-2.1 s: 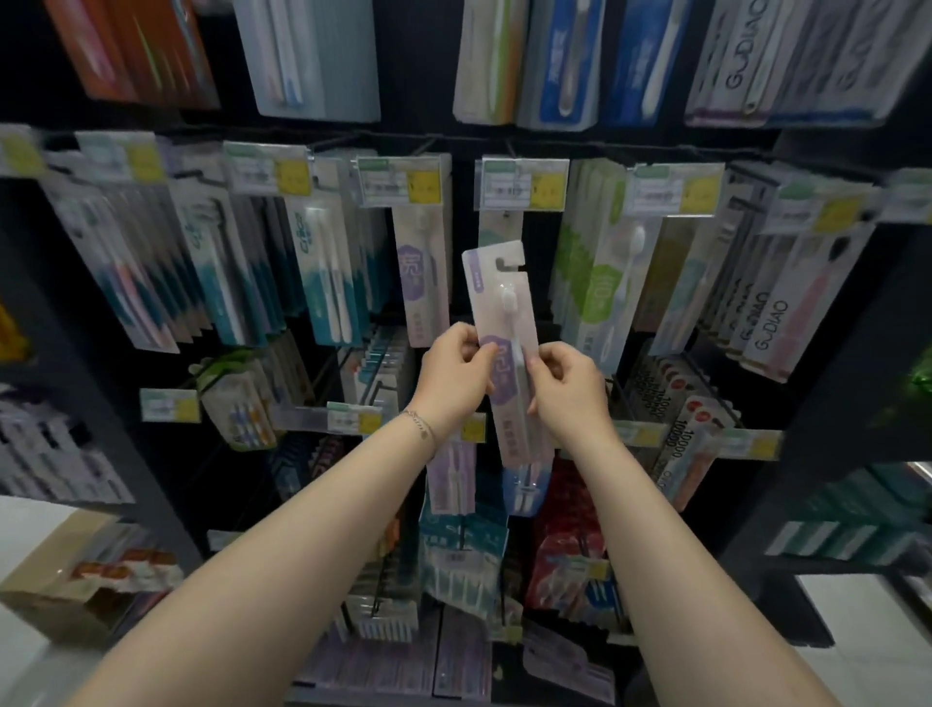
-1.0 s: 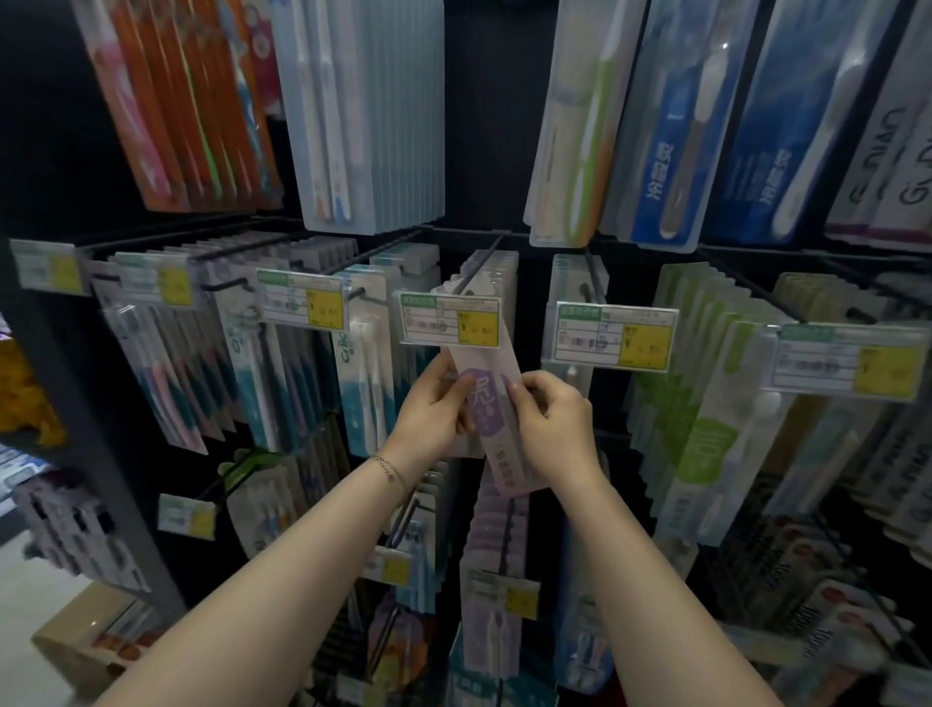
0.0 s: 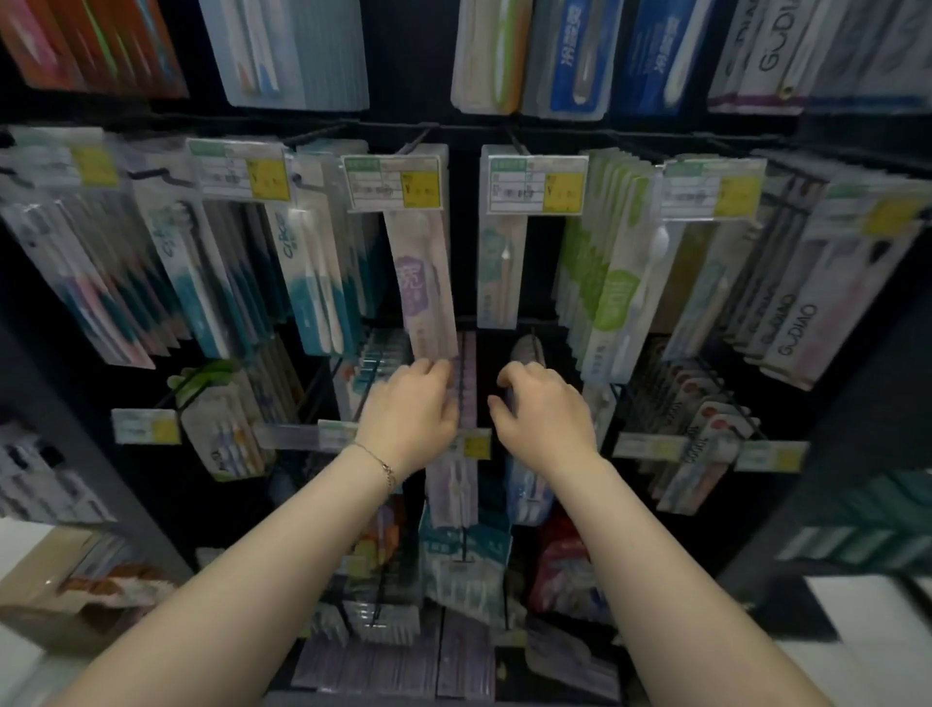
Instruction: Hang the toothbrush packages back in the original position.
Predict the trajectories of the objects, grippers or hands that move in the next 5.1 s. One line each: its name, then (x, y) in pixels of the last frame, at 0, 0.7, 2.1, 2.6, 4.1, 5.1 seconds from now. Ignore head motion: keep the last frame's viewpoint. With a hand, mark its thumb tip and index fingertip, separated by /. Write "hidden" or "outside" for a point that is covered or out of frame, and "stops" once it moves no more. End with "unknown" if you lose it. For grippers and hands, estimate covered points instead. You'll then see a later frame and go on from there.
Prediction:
teal-label package with mint green toothbrush: (600, 408) (600, 408) hidden (617, 435) (641, 483) (634, 564)
left hand: (457, 391)/(448, 381) (583, 524)/(572, 515) unknown
right hand: (491, 390)/(501, 379) (592, 520)/(602, 514) unknown

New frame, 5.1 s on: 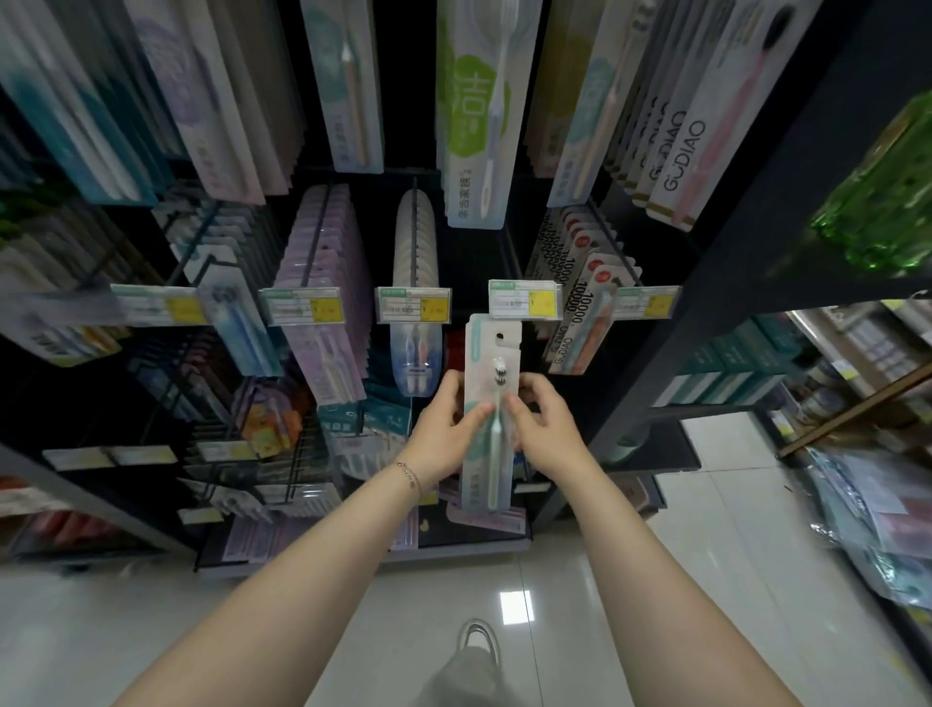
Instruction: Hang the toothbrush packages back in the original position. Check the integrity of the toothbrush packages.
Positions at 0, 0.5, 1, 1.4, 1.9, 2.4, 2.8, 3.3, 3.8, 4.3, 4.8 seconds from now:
teal-label package with mint green toothbrush: (491, 413) (408, 394) (358, 284) (354, 193) (335, 162) (316, 80) (333, 75) (343, 84) (331, 80) stops
left hand: (490, 399)/(485, 380) (403, 378)/(399, 366) (347, 258)/(345, 245) (344, 158)/(337, 148) (300, 108)/(313, 121) (288, 31)/(295, 17) (308, 30)/(310, 8) (314, 12)/outside (280, 3)/(315, 10) outside (282, 21)/(315, 33)
right hand: (506, 395)/(501, 383) (427, 368)/(416, 356) (371, 255)/(376, 229) (371, 158)/(367, 174) (341, 116)/(344, 135) (321, 18)/(321, 40) (343, 24)/(327, 28) (358, 39)/(347, 48) (355, 43)/(346, 55) (362, 41)/(348, 48) (359, 48)/(365, 41)

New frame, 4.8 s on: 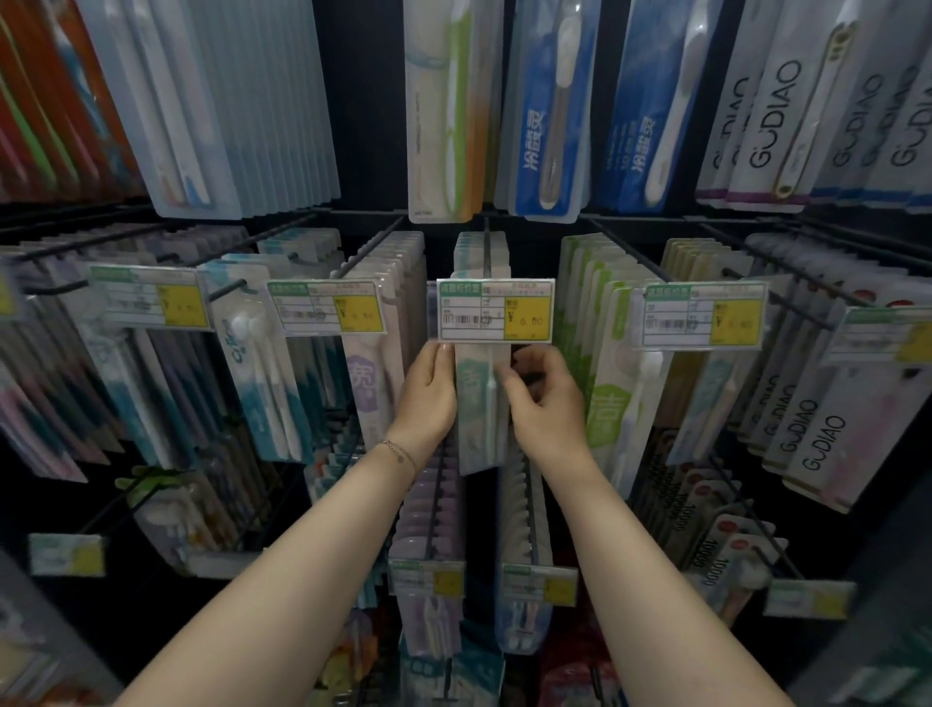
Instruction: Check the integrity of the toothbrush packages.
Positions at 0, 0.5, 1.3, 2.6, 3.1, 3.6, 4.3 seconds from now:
teal-label package with pink toothbrush: (712, 391) (712, 391) (712, 391) (712, 391) (717, 380) (721, 382) (716, 419)
left hand: (446, 343)/(468, 346) (449, 421)/(447, 413) (559, 516)/(557, 508) (735, 447)/(725, 427) (720, 374)/(718, 370) (713, 367)/(720, 382) (712, 410)/(714, 438)
right hand: (505, 363)/(510, 357) (478, 425)/(481, 411) (573, 518)/(570, 504) (738, 449)/(728, 443) (734, 395)/(740, 357) (742, 390)/(737, 362) (744, 432)/(752, 407)

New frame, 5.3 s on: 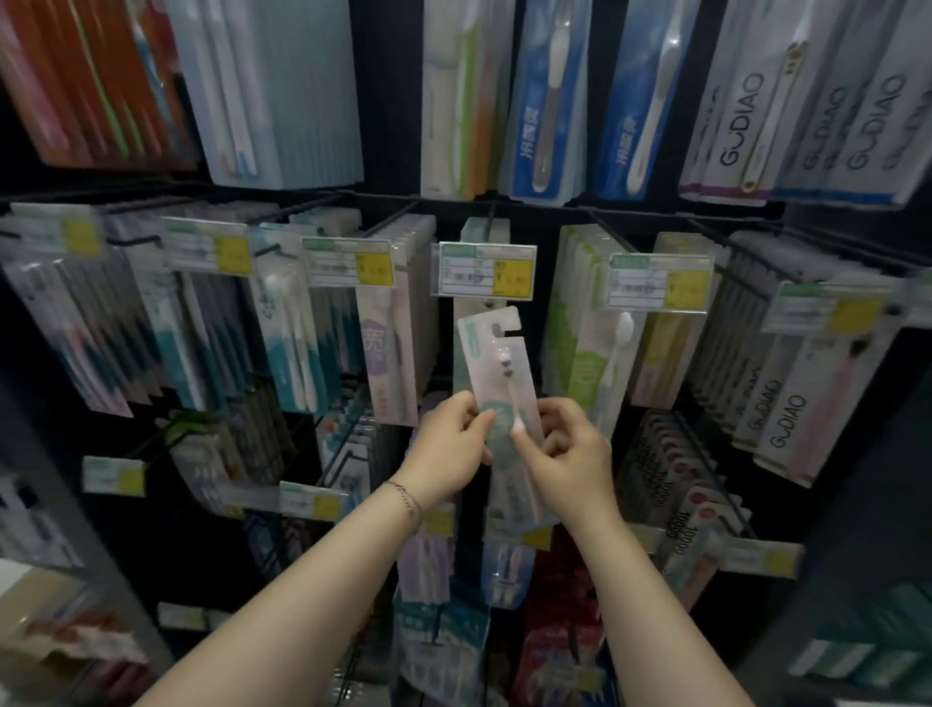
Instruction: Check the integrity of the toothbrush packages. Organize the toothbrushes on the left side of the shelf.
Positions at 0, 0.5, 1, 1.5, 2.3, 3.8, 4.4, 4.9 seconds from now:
teal-label package with pink toothbrush: (505, 417) (476, 361) (489, 357) (470, 350) stops
left hand: (490, 406)/(491, 423) (461, 349)/(471, 355) (474, 342)/(482, 351) (459, 368)/(449, 350) (626, 430)/(632, 417) (370, 393)/(384, 378) (307, 375)/(323, 359) (235, 356)/(246, 349)
right hand: (513, 425)/(525, 412) (488, 365)/(496, 351) (498, 360)/(509, 346) (531, 397)/(534, 397) (700, 437)/(696, 429) (452, 395)/(452, 387) (407, 384)/(408, 371) (322, 359)/(325, 351)

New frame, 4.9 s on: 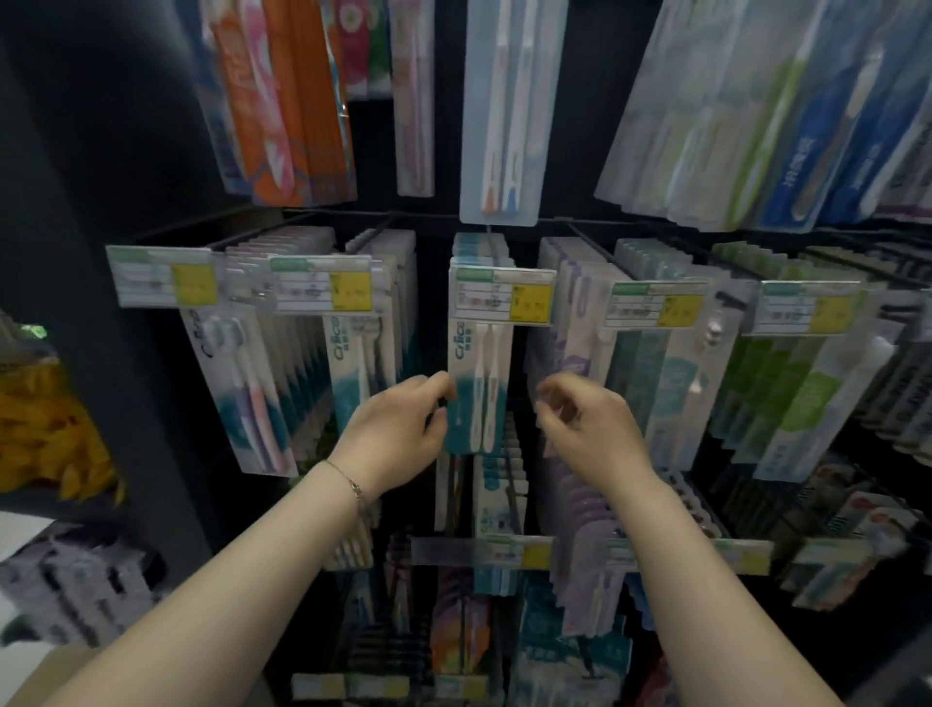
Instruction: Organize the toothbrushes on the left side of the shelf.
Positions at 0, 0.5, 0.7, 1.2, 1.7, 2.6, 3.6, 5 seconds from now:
left hand: (448, 404)/(455, 395) (421, 408)/(432, 395) (418, 402)/(429, 389) (364, 413)/(373, 404) (260, 416)/(275, 409) (238, 382)/(164, 306) (319, 391)/(323, 329) (362, 354)/(353, 325)
right hand: (540, 401)/(535, 390) (503, 407)/(499, 397) (500, 398)/(495, 391) (449, 400)/(447, 391) (365, 401)/(364, 395) (246, 385)/(263, 312) (354, 377)/(379, 314) (383, 367)/(395, 316)

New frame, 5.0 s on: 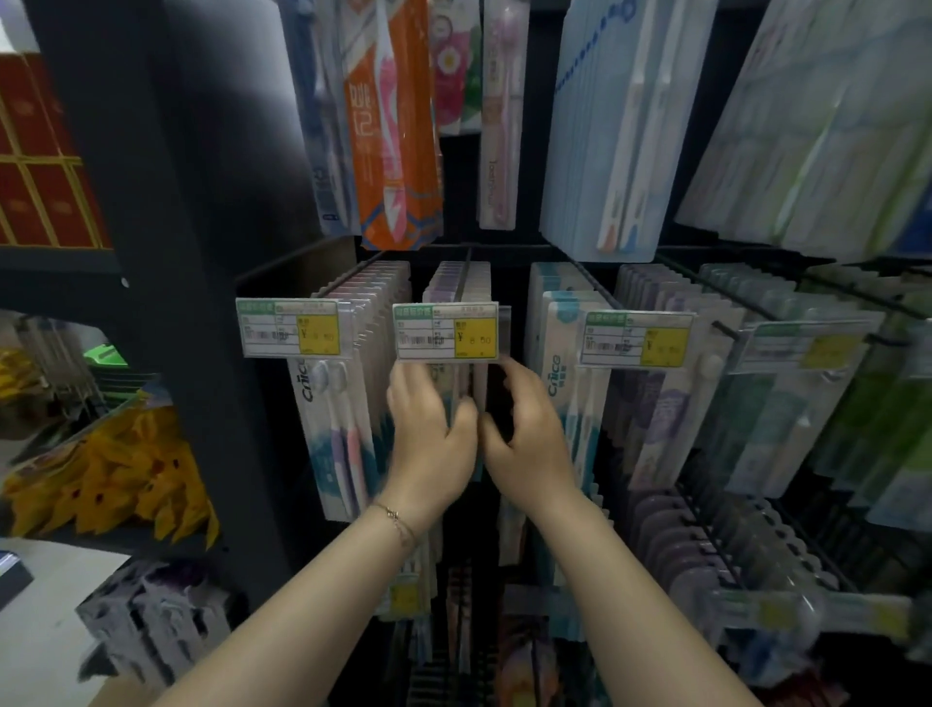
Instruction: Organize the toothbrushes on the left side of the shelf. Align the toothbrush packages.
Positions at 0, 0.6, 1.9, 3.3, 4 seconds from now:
left hand: (462, 396)/(451, 365) (690, 426)/(706, 419) outside (709, 389)/(672, 348) (715, 357)/(696, 330)
right hand: (480, 408)/(490, 354) (706, 414)/(686, 395) outside (723, 397)/(731, 346) (711, 378)/(700, 351)

